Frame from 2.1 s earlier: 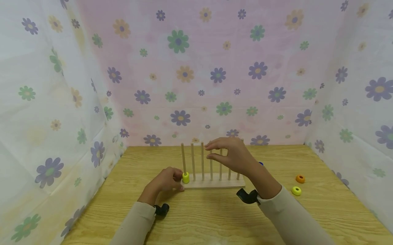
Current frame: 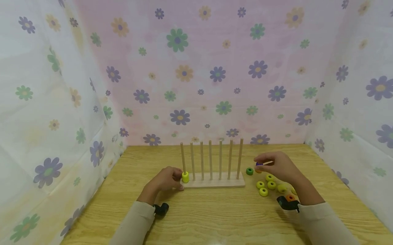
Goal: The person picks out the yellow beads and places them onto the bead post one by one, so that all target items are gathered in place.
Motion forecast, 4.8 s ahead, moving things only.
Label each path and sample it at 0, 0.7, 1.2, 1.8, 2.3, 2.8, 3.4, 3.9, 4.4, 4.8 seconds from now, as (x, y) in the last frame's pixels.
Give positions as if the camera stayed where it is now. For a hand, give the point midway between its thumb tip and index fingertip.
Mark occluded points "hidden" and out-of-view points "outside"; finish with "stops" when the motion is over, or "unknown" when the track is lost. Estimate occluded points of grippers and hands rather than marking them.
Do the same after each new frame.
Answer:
yellow bead: (270, 178) (270, 178) (270, 178) (270, 178) (270, 178) (270, 178) (270, 178) (270, 177) (269, 173) (265, 170)
right hand: (259, 164) (267, 170) (272, 175) (273, 174) (274, 178) (274, 179) (274, 178) (274, 179) (272, 175) (269, 171)

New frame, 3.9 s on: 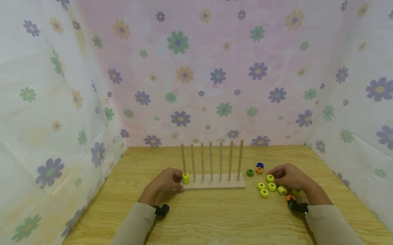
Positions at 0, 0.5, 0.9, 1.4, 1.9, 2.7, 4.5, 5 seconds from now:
yellow bead: (270, 178) (269, 175) (266, 171) (261, 161) (258, 154) (253, 144) (232, 133) (224, 133)
right hand: (274, 180) (273, 176) (270, 172) (266, 163) (261, 156) (256, 145) (236, 134) (228, 134)

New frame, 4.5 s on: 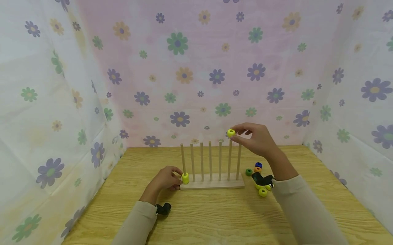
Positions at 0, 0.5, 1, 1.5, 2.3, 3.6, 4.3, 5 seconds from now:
yellow bead: (231, 133) (223, 133) (214, 133) (205, 134) (194, 136) (183, 138) (181, 140) (181, 142)
right hand: (235, 134) (227, 134) (218, 134) (208, 135) (196, 138) (187, 141) (185, 142) (185, 145)

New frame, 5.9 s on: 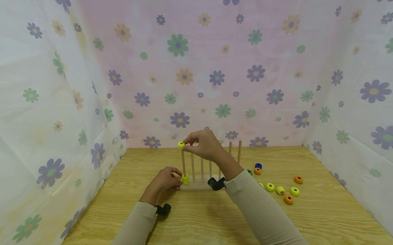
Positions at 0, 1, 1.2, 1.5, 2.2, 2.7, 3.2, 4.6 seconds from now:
yellow bead: (181, 145) (181, 146) (181, 147) (181, 148) (181, 149) (185, 173) stops
right hand: (185, 147) (186, 150) (186, 150) (186, 150) (186, 151) (187, 150) (192, 144) (231, 154)

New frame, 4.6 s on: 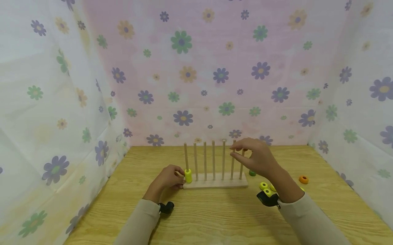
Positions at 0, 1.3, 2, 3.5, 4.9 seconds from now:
right hand: (235, 153) (264, 164) (272, 175) (278, 186) (276, 181)

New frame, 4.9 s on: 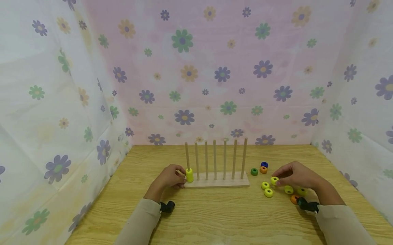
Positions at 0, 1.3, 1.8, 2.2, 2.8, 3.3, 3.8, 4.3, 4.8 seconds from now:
yellow bead: (274, 180) (270, 174) (267, 171) (266, 164) (256, 158) (248, 152) (241, 146) (231, 143) (221, 142)
right hand: (279, 180) (275, 174) (271, 171) (270, 165) (261, 160) (253, 153) (246, 147) (237, 145) (226, 145)

